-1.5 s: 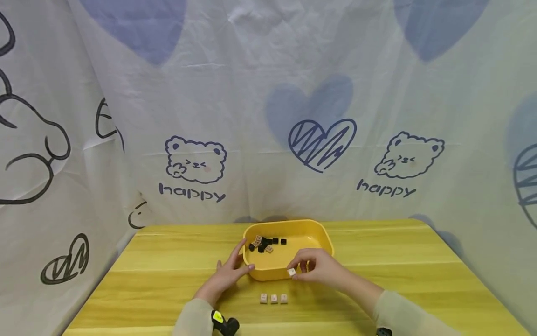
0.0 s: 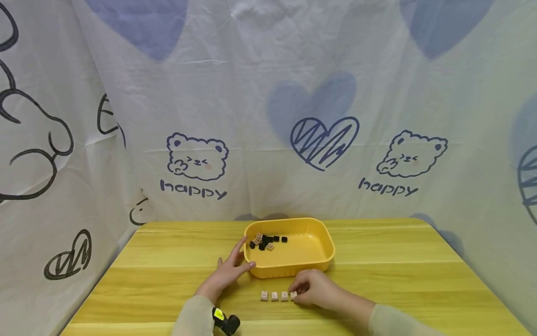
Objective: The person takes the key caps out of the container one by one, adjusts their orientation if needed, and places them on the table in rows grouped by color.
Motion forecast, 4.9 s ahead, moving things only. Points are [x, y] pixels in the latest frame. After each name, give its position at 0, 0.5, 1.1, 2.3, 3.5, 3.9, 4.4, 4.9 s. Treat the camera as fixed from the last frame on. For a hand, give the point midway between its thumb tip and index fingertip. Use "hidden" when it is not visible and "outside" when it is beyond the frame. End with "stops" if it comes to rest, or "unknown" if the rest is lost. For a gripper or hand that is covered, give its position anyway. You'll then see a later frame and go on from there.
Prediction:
right hand: [288, 290] [288, 291] [289, 290] [289, 271] [267, 244] [268, 247] [269, 244] [276, 247]

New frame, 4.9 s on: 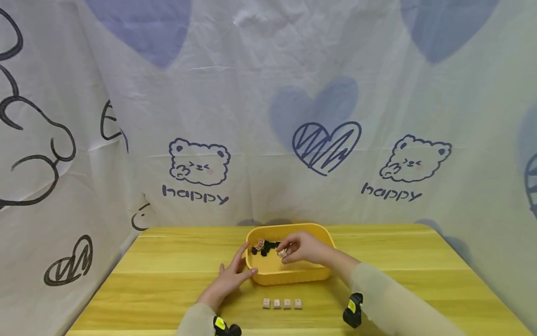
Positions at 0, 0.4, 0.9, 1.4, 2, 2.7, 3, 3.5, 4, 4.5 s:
pale pink keycap: [283, 253] [291, 266] [307, 279] [311, 294] [310, 301] stops
right hand: [278, 253] [286, 263] [300, 276] [306, 290] [303, 296] [302, 296] [304, 289] [287, 259] [265, 241] [259, 235]

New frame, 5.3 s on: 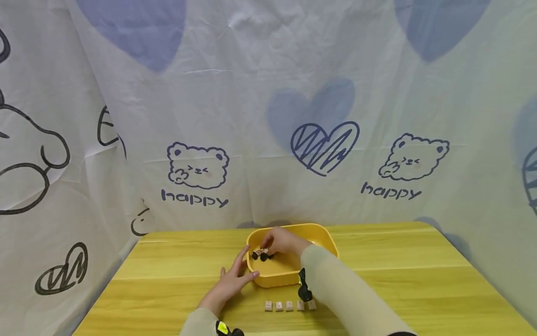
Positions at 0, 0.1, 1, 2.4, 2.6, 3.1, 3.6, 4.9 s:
pale pink keycap: [265, 250] [266, 250] [283, 256] [324, 302] stops
right hand: [263, 247] [264, 248] [280, 253] [320, 296] [320, 297] [318, 296] [318, 297] [302, 266]

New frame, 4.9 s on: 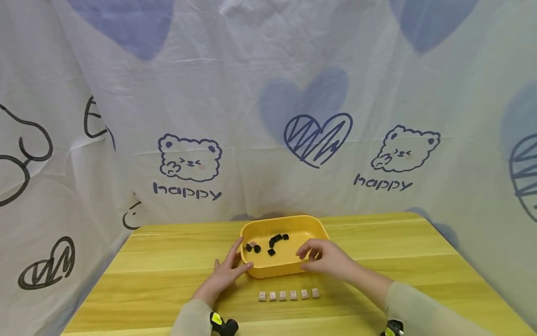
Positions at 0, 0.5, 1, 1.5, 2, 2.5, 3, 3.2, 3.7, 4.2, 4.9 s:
pale pink keycap: [253, 244] [253, 244] [253, 244] [253, 244] [252, 244] [254, 244] [260, 240] [263, 239] [272, 245] [290, 259] [316, 274]
right hand: [295, 257] [273, 240] [263, 231] [251, 235] [248, 239] [250, 242] [254, 236] [258, 235] [268, 240] [286, 254] [311, 269]

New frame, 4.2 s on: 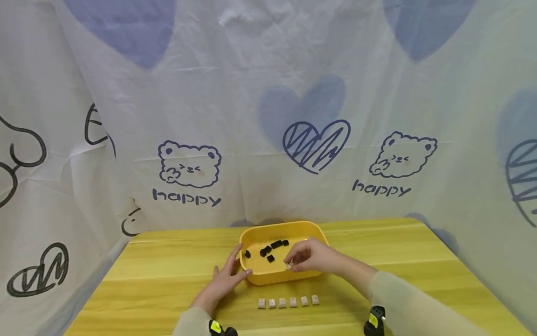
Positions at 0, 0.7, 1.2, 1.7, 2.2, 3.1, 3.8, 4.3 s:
pale pink keycap: [289, 265] [315, 280] [323, 285] [326, 297] stops
right hand: [286, 261] [310, 276] [318, 281] [320, 290] [319, 292] [322, 291] [306, 264] [282, 248]

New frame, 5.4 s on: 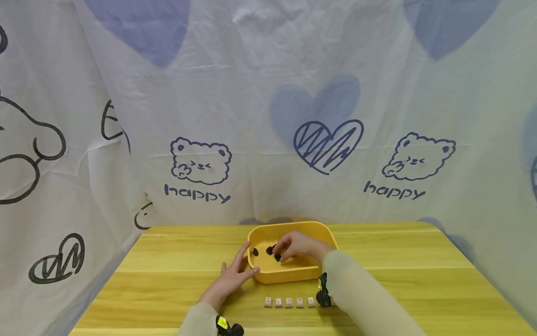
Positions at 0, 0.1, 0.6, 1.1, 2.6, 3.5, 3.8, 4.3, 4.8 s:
black keycap: [278, 257] [277, 257] [278, 258] [280, 253] [284, 283] [281, 310] [276, 314] [271, 320] [268, 318]
right hand: [275, 252] [274, 253] [274, 253] [277, 248] [279, 278] [278, 304] [273, 308] [268, 315] [265, 311]

